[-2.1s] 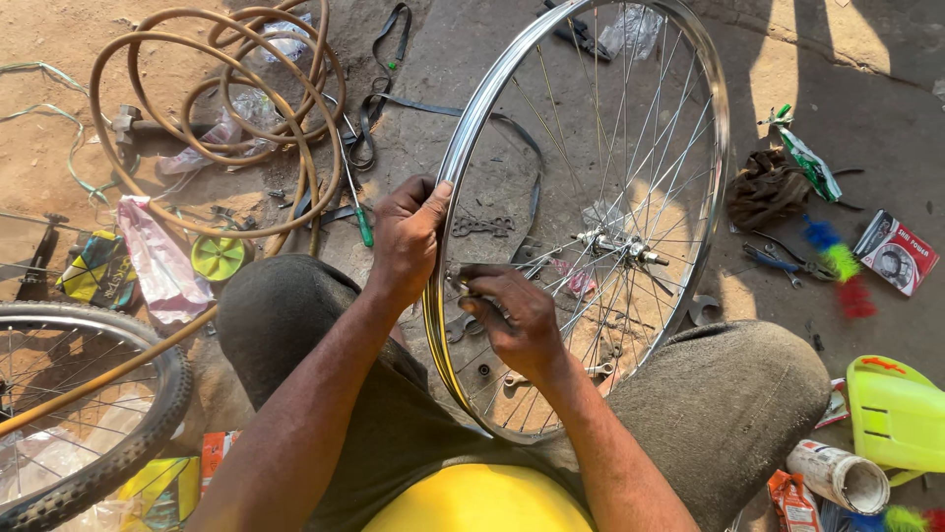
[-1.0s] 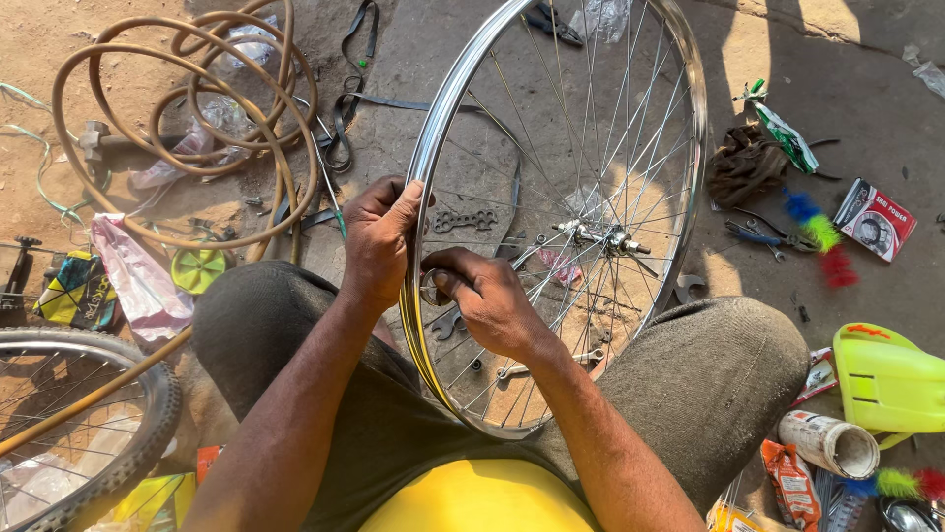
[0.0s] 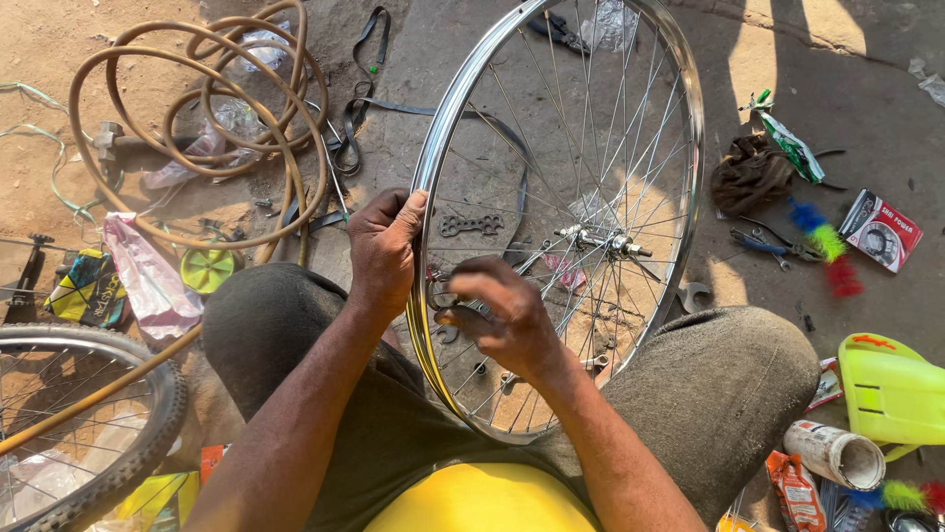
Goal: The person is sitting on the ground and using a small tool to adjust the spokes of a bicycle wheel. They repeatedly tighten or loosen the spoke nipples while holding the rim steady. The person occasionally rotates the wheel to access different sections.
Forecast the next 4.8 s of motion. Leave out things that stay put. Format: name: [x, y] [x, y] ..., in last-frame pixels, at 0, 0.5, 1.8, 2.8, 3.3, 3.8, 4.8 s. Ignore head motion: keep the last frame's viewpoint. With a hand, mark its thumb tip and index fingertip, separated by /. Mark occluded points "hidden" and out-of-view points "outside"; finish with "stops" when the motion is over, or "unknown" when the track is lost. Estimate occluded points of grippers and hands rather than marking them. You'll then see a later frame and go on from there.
right hand: [432, 315]/[436, 295] [444, 325]/[448, 309] [442, 318]/[446, 299] [436, 310]/[442, 302] [436, 313]/[424, 284] [434, 324]/[440, 300] [446, 321]/[441, 298]

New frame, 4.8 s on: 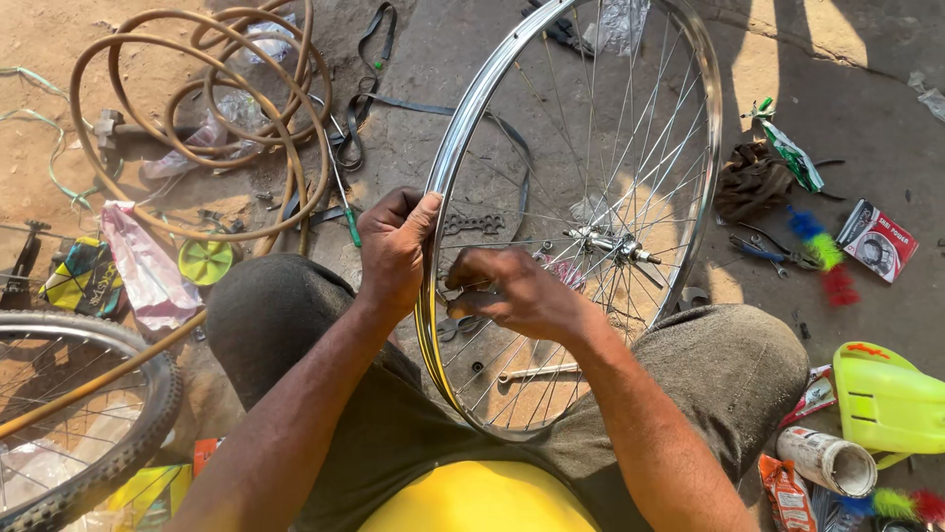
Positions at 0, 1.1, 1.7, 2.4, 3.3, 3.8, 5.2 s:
small round metal spoke wrench: [450, 288] [455, 297] [443, 295] [442, 289] [456, 284] [457, 289] [479, 247]
right hand: [456, 318]/[452, 294] [454, 323]/[455, 290] [443, 292]/[439, 264] [438, 290]/[441, 287] [445, 300]/[451, 282] [456, 298]/[459, 278] [476, 266]/[479, 248]

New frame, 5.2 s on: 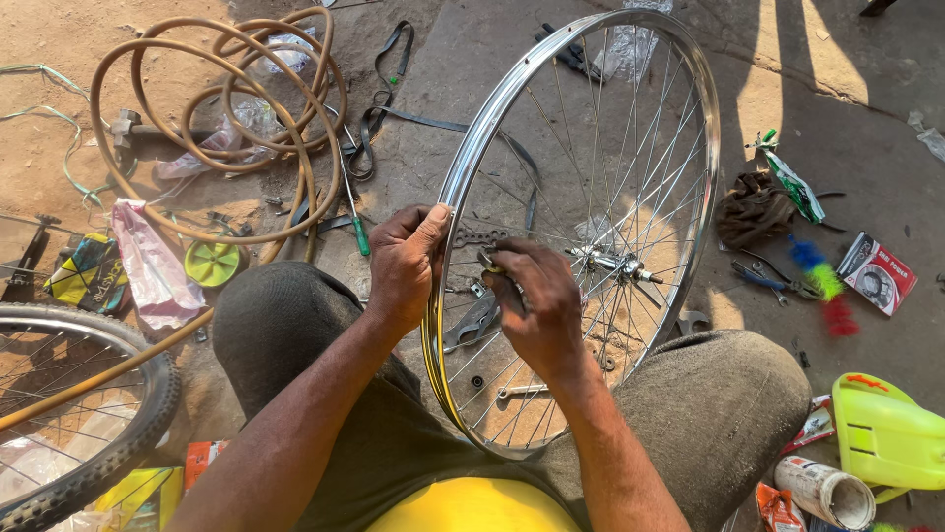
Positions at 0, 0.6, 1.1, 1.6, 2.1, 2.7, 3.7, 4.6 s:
small round metal spoke wrench: [489, 262] [465, 287] [457, 299] [457, 302] [453, 308] [462, 306] [455, 305] [453, 306]
right hand: [484, 281]/[488, 262] [454, 303]/[470, 261] [451, 315]/[461, 294] [451, 335]/[464, 320] [475, 336]/[454, 297] [452, 315]/[469, 294] [461, 339]/[469, 326] [439, 322]/[453, 324]

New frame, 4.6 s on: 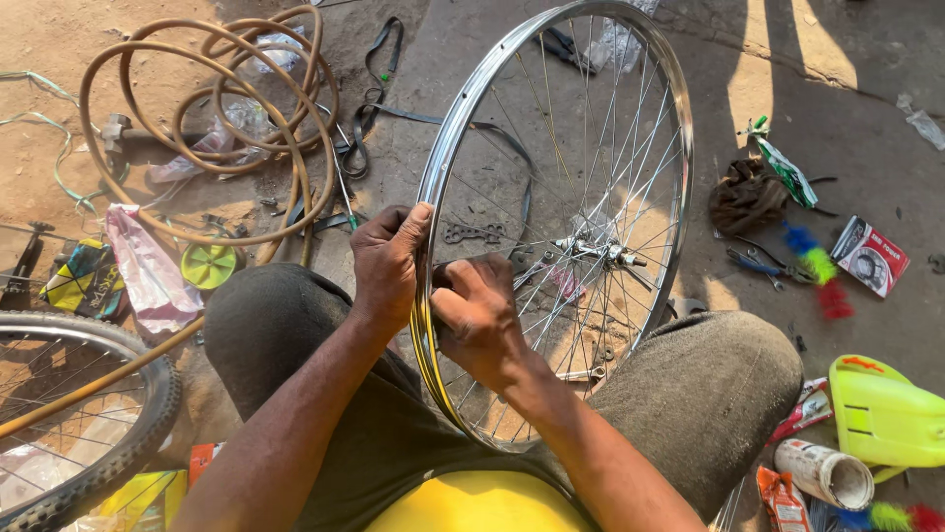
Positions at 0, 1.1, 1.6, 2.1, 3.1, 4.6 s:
small round metal spoke wrench: [440, 296] [467, 290] [450, 298] [442, 300] [470, 253] [443, 287]
right hand: [427, 312]/[440, 314] [468, 307]/[468, 284] [448, 317]/[441, 291] [431, 334]/[446, 324] [467, 273]/[476, 255] [437, 299]/[426, 272]

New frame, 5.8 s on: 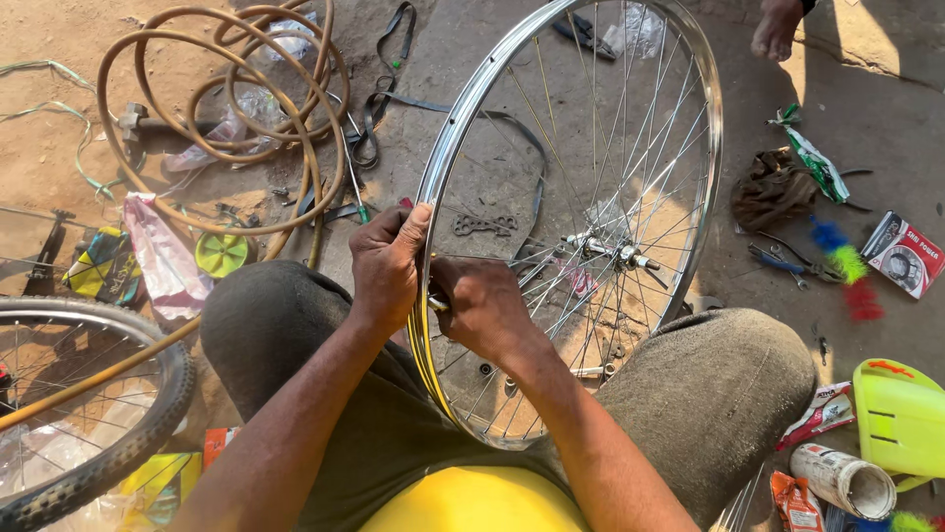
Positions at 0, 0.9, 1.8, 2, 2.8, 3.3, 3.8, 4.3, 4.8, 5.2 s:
small round metal spoke wrench: [439, 297] [439, 304] [443, 294] [439, 300] [458, 285] [462, 283] [452, 293] [448, 294] [455, 292] [445, 294]
right hand: [442, 302]/[433, 280] [443, 288]/[433, 271] [447, 332]/[443, 293] [445, 305]/[429, 280] [451, 297]/[461, 287] [468, 298]/[470, 280] [444, 311]/[450, 289] [453, 313]/[453, 285] [456, 306]/[453, 281] [449, 309]/[440, 283]

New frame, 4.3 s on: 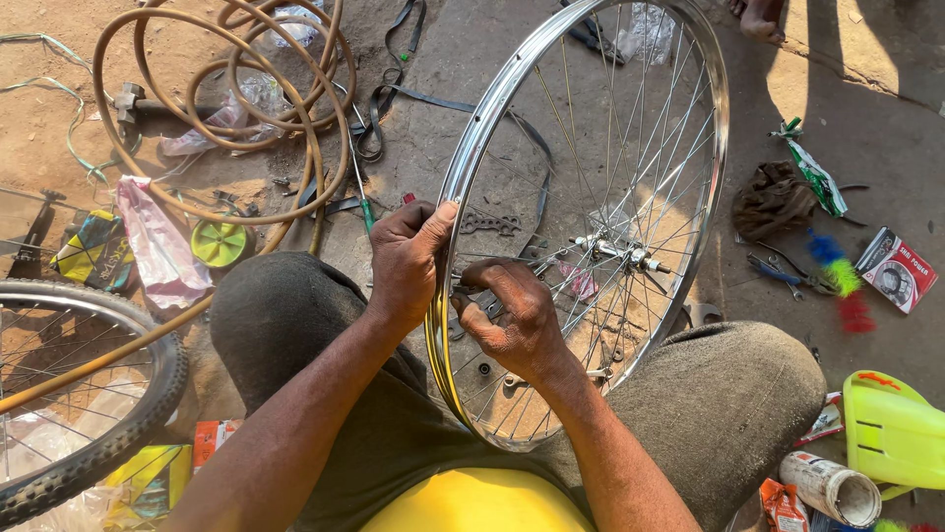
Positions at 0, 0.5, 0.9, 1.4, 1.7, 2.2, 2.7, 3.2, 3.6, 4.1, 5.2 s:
small round metal spoke wrench: [464, 290] [471, 288] [461, 290] [455, 298] [463, 297] [475, 274] [469, 280] [466, 289] [475, 286] [468, 286] [466, 294]
left hand: [448, 210]/[454, 234] [446, 211]/[451, 237] [444, 196]/[449, 225] [447, 196]/[456, 219] [442, 199]/[453, 216] [457, 208]/[468, 220] [452, 201]/[466, 215] [456, 208]/[465, 220] [455, 209]/[464, 223] [449, 207]/[460, 224] [447, 210]/[456, 240]
right hand: [467, 309]/[470, 281] [471, 302]/[469, 277] [465, 305]/[457, 278] [457, 297]/[470, 302] [461, 324]/[460, 305] [486, 287]/[479, 273] [460, 303]/[470, 280] [474, 282]/[468, 272] [465, 299]/[476, 271] [460, 316]/[467, 299] [459, 317]/[468, 294]

